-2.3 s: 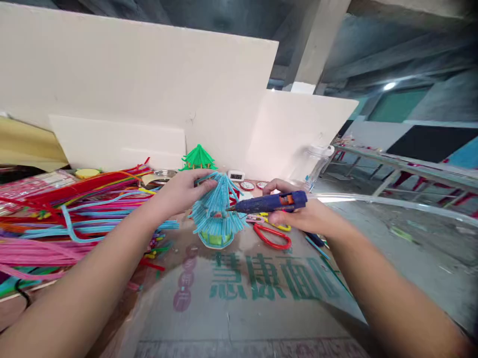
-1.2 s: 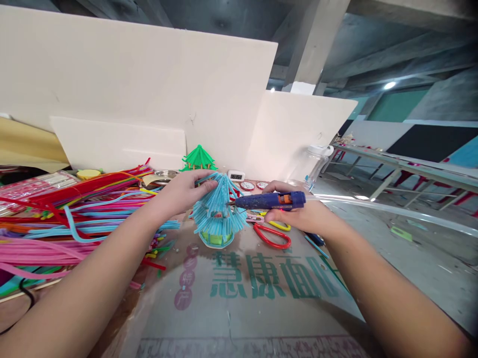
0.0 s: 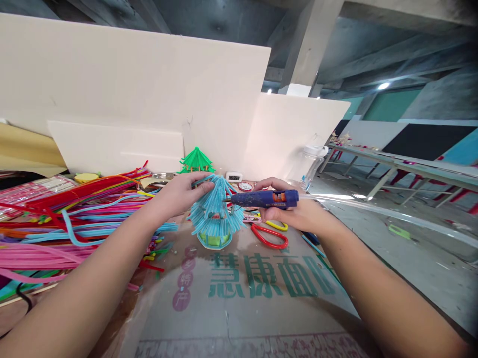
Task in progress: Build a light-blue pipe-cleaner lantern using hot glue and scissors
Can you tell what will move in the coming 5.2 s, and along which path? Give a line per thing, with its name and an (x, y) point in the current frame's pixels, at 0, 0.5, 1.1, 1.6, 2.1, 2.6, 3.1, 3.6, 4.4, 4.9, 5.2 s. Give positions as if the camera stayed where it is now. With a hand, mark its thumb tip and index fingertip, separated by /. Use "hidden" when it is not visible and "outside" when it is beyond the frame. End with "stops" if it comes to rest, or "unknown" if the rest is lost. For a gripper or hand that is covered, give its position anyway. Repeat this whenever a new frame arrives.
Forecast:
dark blue hot glue gun: (265, 199) (268, 197) (293, 174) (274, 192) (237, 162) (240, 165) (257, 175) (300, 170) (267, 199) stops
light-blue pipe-cleaner lantern: (216, 213) (215, 212) (224, 201) (224, 201) (224, 201) (224, 201) (224, 201) (224, 201) (215, 215) stops
long light-blue pipe cleaner: hidden hidden hidden (247, 213) (225, 193) (227, 194) (237, 203) (187, 172) (199, 178) stops
long clear glue stick: (381, 210) (383, 210) (417, 250) (423, 277) (409, 209) (415, 211) (392, 251) (402, 232) (387, 207) (387, 212) (381, 214)
left hand: (218, 184)/(218, 184) (218, 184)/(219, 181) (269, 225)/(257, 204) (281, 225)/(269, 214) (253, 188)/(233, 175) (255, 192)/(238, 177) (264, 208)/(253, 188) (207, 178)/(196, 192) (215, 184)/(215, 179) stops
right hand: (262, 217)/(255, 193) (261, 216)/(256, 191) (286, 182)/(267, 180) (272, 209)/(250, 192) (303, 173)/(307, 167) (299, 173)/(301, 176) (260, 200)/(246, 190) (289, 176)/(272, 187) (260, 213)/(258, 201) (257, 212)/(259, 203) (257, 211)/(256, 198)

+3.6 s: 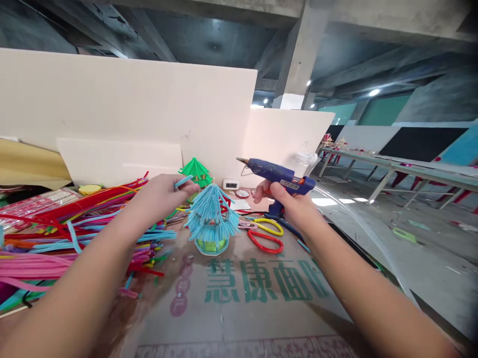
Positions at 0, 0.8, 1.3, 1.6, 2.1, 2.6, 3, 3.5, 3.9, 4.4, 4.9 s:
dark blue hot glue gun: (279, 178) (249, 206) (248, 207) (247, 204) (242, 204) (242, 202) (244, 199) (247, 194) (257, 183) (246, 190) (246, 194)
long light-blue pipe cleaner: (183, 182) (195, 187) (197, 187) (198, 186) (198, 186) (199, 186) (199, 187) (200, 188) (200, 187) (198, 205) (196, 235)
long clear glue stick: (366, 230) (356, 208) (358, 213) (353, 215) (340, 211) (338, 212) (343, 217) (347, 219) (354, 225) hidden hidden
left hand: (201, 186)/(192, 200) (209, 192)/(210, 188) stops
right hand: (272, 183)/(260, 194) (250, 217)/(249, 206) (248, 217)/(251, 208) (248, 216)/(248, 204) (247, 217)/(249, 207) (245, 215)/(242, 200) (247, 212)/(249, 204) (248, 207)/(254, 202) (257, 191)/(259, 192) (247, 195)/(249, 194) (254, 202)/(255, 199)

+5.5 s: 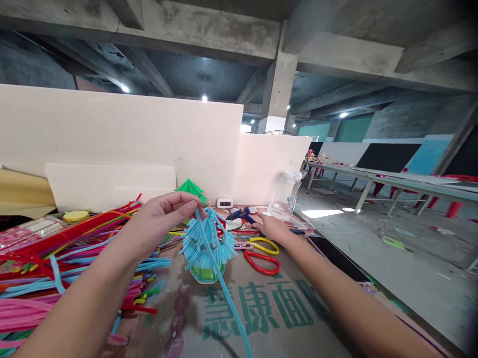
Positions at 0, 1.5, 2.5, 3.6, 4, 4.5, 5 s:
long light-blue pipe cleaner: (223, 283) (228, 282) (256, 290) (261, 299) (259, 303) (257, 303) (256, 299)
left hand: (200, 202)/(202, 210) (208, 202)/(209, 204) (209, 218)/(209, 202) (213, 209)/(208, 213) (213, 210)/(207, 213) (213, 210)/(206, 214) (202, 221)/(207, 214)
right hand: (252, 223)/(255, 215) (215, 240)/(216, 247) (227, 244)/(233, 251) (225, 250)/(230, 257) stops

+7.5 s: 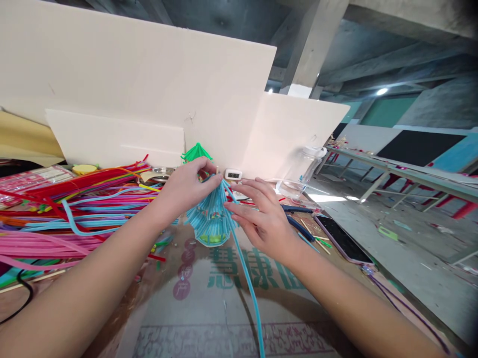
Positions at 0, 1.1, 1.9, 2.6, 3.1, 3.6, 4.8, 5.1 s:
long light-blue pipe cleaner: (244, 267) (252, 238) (252, 242) (238, 266) (226, 261) (225, 262) (223, 240) (224, 240)
left hand: (221, 176)/(217, 177) (217, 172)/(210, 172) (219, 174)/(213, 174) (221, 174)/(220, 174) (225, 180)/(220, 176) (224, 188)/(221, 173) (222, 198)/(223, 173) (224, 197)/(223, 173)
right hand: (237, 215)/(224, 207) (232, 205)/(228, 211) (230, 205)/(229, 209) (234, 210)/(235, 214) (232, 211)/(236, 217) (232, 209)/(238, 219) (228, 211)/(240, 218) (230, 210)/(242, 215)

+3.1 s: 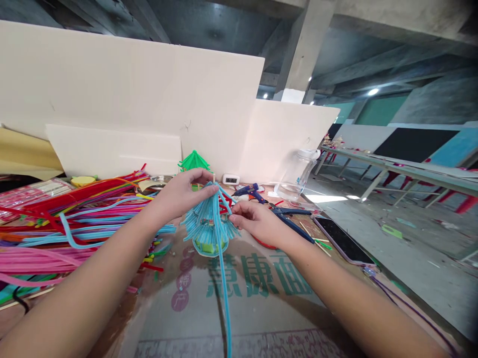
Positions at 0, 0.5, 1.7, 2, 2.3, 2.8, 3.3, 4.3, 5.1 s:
long light-blue pipe cleaner: (223, 268) (221, 270) (219, 247) (220, 247) (220, 257) (222, 272) (224, 273) (223, 279) (245, 270)
left hand: (219, 187)/(215, 183) (218, 195)/(216, 180) (217, 205)/(218, 179) (218, 204)/(218, 180) (217, 206)/(216, 181) (217, 209)/(217, 178) (218, 210)/(218, 178) (223, 185)/(221, 186) (217, 182)/(209, 185)
right hand: (228, 217)/(232, 223) (227, 215)/(234, 225) (224, 218)/(236, 224) (226, 217)/(239, 220) (226, 216)/(235, 216) (229, 216)/(223, 215) (231, 218)/(220, 212) (228, 227)/(215, 224) (224, 217)/(224, 224)

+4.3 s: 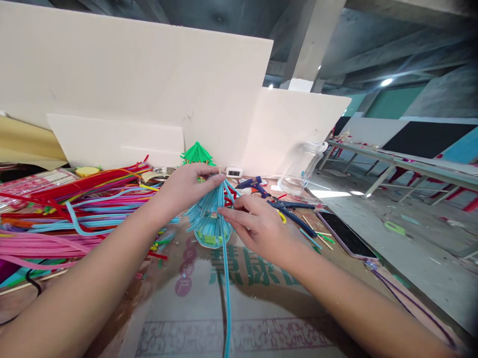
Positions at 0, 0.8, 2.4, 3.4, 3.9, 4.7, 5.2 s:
light-blue pipe-cleaner lantern: (212, 213) (208, 210) (210, 208) (199, 204) (198, 203) (199, 203) (203, 201)
long light-blue pipe cleaner: (226, 267) (248, 260) (241, 259) (226, 252) (227, 250) (223, 253) (227, 248)
red and yellow handled scissors: (280, 216) (280, 216) (280, 216) (280, 216) (258, 217) (269, 184) (277, 220)
left hand: (227, 175)/(225, 177) (221, 172)/(213, 176) (217, 170)/(217, 170) (206, 163)/(209, 166) (205, 163)/(207, 168) (211, 174)/(209, 164) (210, 170)/(211, 164)
right hand: (232, 218)/(219, 215) (228, 207)/(228, 214) (261, 217)/(248, 204) (258, 202)/(252, 197) (266, 223)/(250, 206) (264, 197)/(258, 186) (281, 236)/(266, 226)

